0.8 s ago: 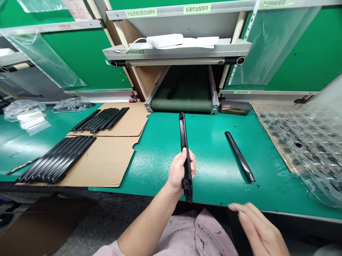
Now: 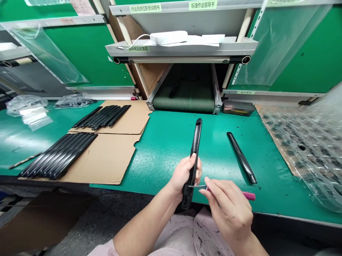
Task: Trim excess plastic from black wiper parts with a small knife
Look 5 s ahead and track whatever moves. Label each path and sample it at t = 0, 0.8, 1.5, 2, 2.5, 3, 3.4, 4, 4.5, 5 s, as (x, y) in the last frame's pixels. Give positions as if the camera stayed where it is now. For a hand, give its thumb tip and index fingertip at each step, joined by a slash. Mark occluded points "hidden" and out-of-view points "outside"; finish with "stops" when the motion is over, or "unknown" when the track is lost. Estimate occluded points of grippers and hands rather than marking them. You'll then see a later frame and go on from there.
black plastic wiper arm: (193, 162) (181, 154) (182, 158) (178, 158) (177, 160) (180, 161) (177, 159) (147, 163) (153, 154) (173, 159)
small pink-handled knife: (224, 191) (206, 194) (201, 189) (200, 184) (200, 191) (202, 190) (210, 180) (213, 165) (230, 161) (201, 179)
left hand: (198, 155)/(200, 169) (183, 144)/(187, 157) (185, 147)/(188, 157) (181, 143)/(186, 143) (175, 140)/(183, 147) (180, 140)/(186, 149) (176, 142)/(180, 150) (174, 152)/(174, 155) (172, 149)/(172, 150) (168, 139)/(180, 151)
right hand: (208, 187)/(207, 178) (198, 198)/(196, 209) (198, 192)/(194, 195) (196, 185)/(188, 186) (194, 191)/(191, 186) (192, 191)/(190, 185) (196, 174)/(194, 174) (206, 159)/(204, 153) (222, 154)/(220, 150) (185, 181)/(185, 181)

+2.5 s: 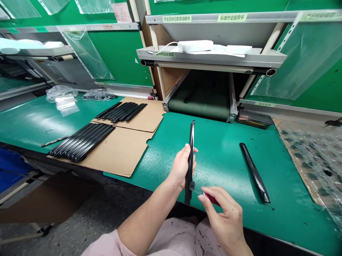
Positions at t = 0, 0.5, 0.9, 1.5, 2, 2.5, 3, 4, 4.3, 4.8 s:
black plastic wiper arm: (190, 162) (193, 164) (190, 161) (164, 160) (170, 153) (186, 161) (192, 165) (193, 166) (195, 168) (199, 172)
small pink-handled knife: (211, 198) (212, 197) (221, 189) (226, 174) (246, 173) (213, 186) (215, 190) (219, 193) (222, 183) (226, 163)
left hand: (191, 142)/(197, 151) (195, 143)/(200, 153) (191, 145)/(193, 153) (190, 154)/(189, 157) (189, 151)/(187, 152) (185, 141)/(194, 154) (196, 147)/(198, 160) (194, 143)/(197, 158) (198, 146)/(199, 161) (203, 151)/(201, 170)
right hand: (204, 197)/(202, 191) (201, 196)/(201, 190) (207, 179)/(205, 180) (220, 166)/(217, 160) (237, 164)/(235, 160) (197, 185)/(196, 185) (188, 194)/(202, 196) (207, 188)/(206, 181) (208, 179)/(208, 172) (217, 158)/(217, 152)

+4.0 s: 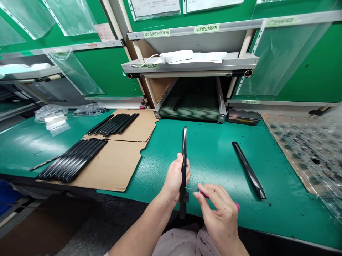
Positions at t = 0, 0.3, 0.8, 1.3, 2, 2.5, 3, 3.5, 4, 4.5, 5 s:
black plastic wiper arm: (184, 172) (186, 175) (189, 178) (195, 179) (193, 186) (193, 185) (195, 186) (181, 169) (180, 171) (179, 190) (179, 190)
small pink-handled knife: (212, 197) (214, 186) (215, 165) (227, 151) (227, 176) (226, 177) (239, 159) (215, 183) (217, 188) (218, 174) (220, 173)
left hand: (182, 150)/(189, 164) (186, 152)/(190, 167) (190, 157)/(192, 175) (197, 168)/(198, 184) (195, 162)/(196, 181) (196, 161)/(196, 181) (205, 197)/(195, 194) (187, 172)/(184, 177) (183, 173)/(183, 177) (191, 185)/(192, 184) (191, 185)/(192, 181)
right hand: (200, 193)/(198, 186) (200, 184)/(198, 177) (206, 162)/(205, 156) (218, 145)/(219, 140) (198, 175)/(213, 179) (197, 175)/(215, 182) (226, 149)/(218, 153) (194, 206)/(209, 189) (195, 196)/(214, 194) (191, 173)/(203, 172) (189, 170)/(202, 171)

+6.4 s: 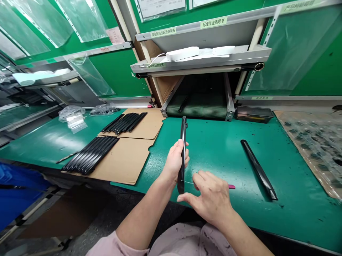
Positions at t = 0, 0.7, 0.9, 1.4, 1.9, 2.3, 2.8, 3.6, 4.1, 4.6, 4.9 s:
black plastic wiper arm: (182, 155) (183, 154) (183, 154) (182, 154) (189, 164) (197, 165) (201, 167) (201, 170) (192, 169) (191, 172) (193, 174)
small pink-handled knife: (209, 185) (208, 202) (210, 193) (213, 189) (219, 165) (225, 150) (237, 153) (231, 160) (228, 155) (232, 158) (229, 160)
left hand: (184, 137)/(188, 145) (181, 136)/(189, 144) (182, 136)/(189, 144) (180, 137)/(187, 145) (189, 143)/(194, 155) (196, 151)/(201, 164) (200, 157)/(207, 172) (203, 160)/(207, 173) (193, 157)/(201, 171) (191, 157)/(201, 172) (195, 157)/(202, 171)
right hand: (177, 196)/(197, 191) (194, 199)/(190, 197) (200, 191)/(195, 187) (200, 187)/(198, 180) (205, 162)/(204, 155) (214, 146)/(213, 140) (226, 149)/(226, 142) (216, 148)/(217, 156) (214, 149)/(219, 146) (219, 149)/(219, 148) (220, 148)/(219, 143)

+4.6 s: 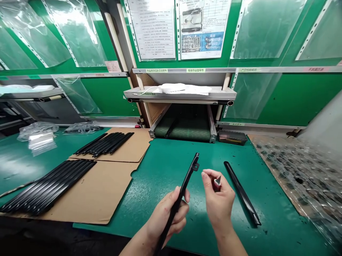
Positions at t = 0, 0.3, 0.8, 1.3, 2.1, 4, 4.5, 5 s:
black plastic wiper arm: (178, 201) (180, 203) (134, 174) (135, 177) (147, 184) (116, 184) (138, 185) (142, 187)
small pink-handled knife: (216, 183) (213, 186) (191, 212) (194, 210) (176, 218) hidden hidden (173, 167)
left hand: (179, 185)/(188, 201) (182, 184)/(189, 199) (149, 190)/(151, 183) (150, 200)/(153, 191) (149, 167)/(150, 171) (118, 181)/(130, 169) (132, 193)/(146, 181) unknown
right hand: (205, 174)/(205, 173) (205, 173)/(205, 168) (170, 215)/(174, 215) (170, 215)/(176, 221) (163, 224)/(164, 222) unknown

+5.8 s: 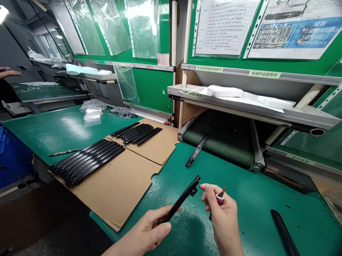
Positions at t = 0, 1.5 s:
small pink-handled knife: (219, 200) (206, 196)
right hand: (206, 185)/(201, 190) (195, 182)/(195, 190)

